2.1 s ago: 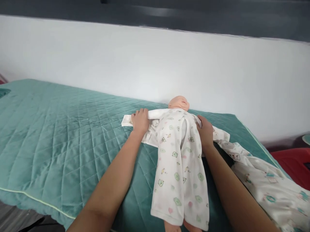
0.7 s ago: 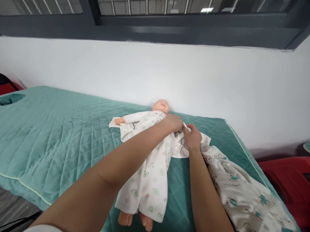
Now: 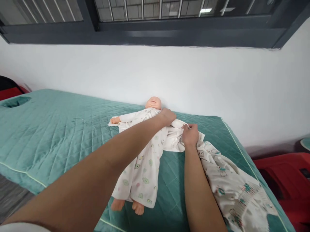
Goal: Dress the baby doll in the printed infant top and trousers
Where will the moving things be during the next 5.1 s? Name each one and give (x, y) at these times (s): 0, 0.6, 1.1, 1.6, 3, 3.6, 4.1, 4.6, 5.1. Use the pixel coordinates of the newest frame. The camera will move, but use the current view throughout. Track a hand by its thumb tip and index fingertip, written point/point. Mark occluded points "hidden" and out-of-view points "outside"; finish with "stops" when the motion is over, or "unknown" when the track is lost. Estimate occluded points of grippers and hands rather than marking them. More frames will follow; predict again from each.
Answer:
baby doll: (145, 119) (141, 118) (139, 125) stops
pastel-print infant trousers: (143, 165) (143, 165) (143, 165) (133, 156) (130, 166) (133, 166) (133, 169) (137, 162) (145, 151)
left hand: (169, 123)/(172, 119) (160, 116)/(164, 114) (166, 124)/(168, 119) (143, 112)/(143, 111) (141, 121)/(139, 128) (121, 133)/(122, 138) (122, 144)/(125, 137) (130, 133)/(131, 127) (134, 127)/(138, 126)
right hand: (187, 125)/(187, 125) (188, 124)/(190, 125) (188, 124)/(188, 119) (156, 121)/(158, 115) (143, 132)/(145, 128) (150, 135)/(155, 137) (153, 139)/(158, 148) (154, 135)/(159, 142) (155, 136)/(158, 131)

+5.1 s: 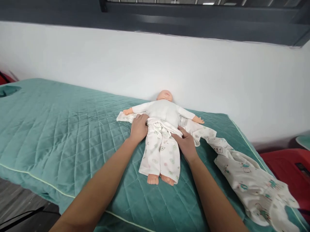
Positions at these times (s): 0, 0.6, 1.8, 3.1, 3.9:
pastel-print infant trousers: (162, 148) (161, 152) (160, 156) (154, 196) (124, 186)
left hand: (146, 123)/(149, 122) (142, 142)/(145, 143) (140, 158)/(145, 156) outside/(118, 220) unknown
right hand: (171, 133)/(172, 128) (175, 138)/(176, 139) (166, 176)/(170, 171) outside unknown

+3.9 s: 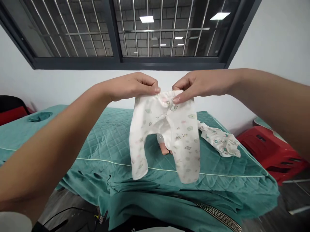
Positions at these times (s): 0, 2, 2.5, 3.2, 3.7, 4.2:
baby doll: (162, 142) hidden (123, 116) stops
pastel-print infant trousers: (166, 122) (150, 147) (150, 147) (151, 136) (165, 124) (170, 135)
pastel-print infant top: (184, 123) (184, 123) (184, 123) (171, 121) (174, 126) (180, 123)

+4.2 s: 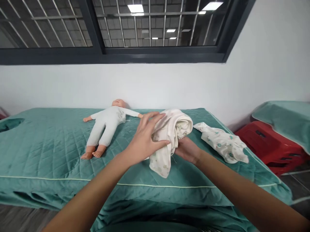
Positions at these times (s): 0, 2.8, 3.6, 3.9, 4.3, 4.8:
teal-print infant top: (220, 142) (207, 134) (154, 124) (142, 118) (146, 124) (144, 126)
teal-print infant trousers: (232, 149) (214, 139) (165, 128) (177, 130) (172, 127) (170, 130)
left hand: (169, 141)/(167, 117) (118, 148)/(116, 145) (152, 126)/(150, 124) (140, 116)/(139, 117) (139, 115)/(144, 115) (139, 118)/(140, 118)
right hand: (164, 135)/(157, 129) (205, 139)/(213, 139) (174, 132)/(169, 132) (196, 125)/(196, 124) (169, 138)/(169, 126) (170, 140)/(171, 131)

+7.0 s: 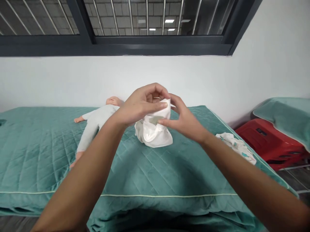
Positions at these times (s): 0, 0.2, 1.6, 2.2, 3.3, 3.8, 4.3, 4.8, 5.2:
teal-print infant top: (155, 128) (172, 133) (173, 126) (171, 153) (168, 135) stops
left hand: (166, 103)/(164, 96) (169, 100)/(167, 91) (146, 104)/(145, 106) (150, 130)/(151, 125) (161, 126)/(157, 121) stops
right hand: (159, 121)/(162, 99) (169, 105)/(173, 104) (220, 105)/(214, 112) (189, 131)/(185, 124) (173, 126)/(177, 122) (172, 126)/(177, 123) (174, 125)/(178, 121) (172, 122)/(177, 119) (171, 124)/(176, 120)

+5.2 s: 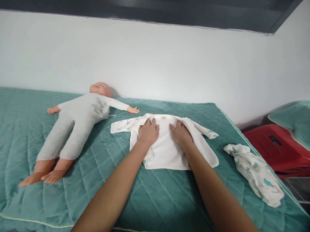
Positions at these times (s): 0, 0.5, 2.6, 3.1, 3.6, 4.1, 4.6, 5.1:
left hand: (157, 125)/(154, 119) (156, 126)/(154, 119) (169, 156)/(168, 143) (160, 155)/(161, 156) (163, 164)/(160, 153) (151, 148)/(151, 152) (136, 161)/(138, 156) (138, 158)/(141, 158)
right hand: (171, 124)/(178, 120) (169, 132)/(176, 124) (157, 119)/(155, 117) (156, 120)/(159, 116) (161, 120)/(161, 119) (158, 115)/(156, 111) (153, 125)/(149, 120) (148, 124)/(150, 114)

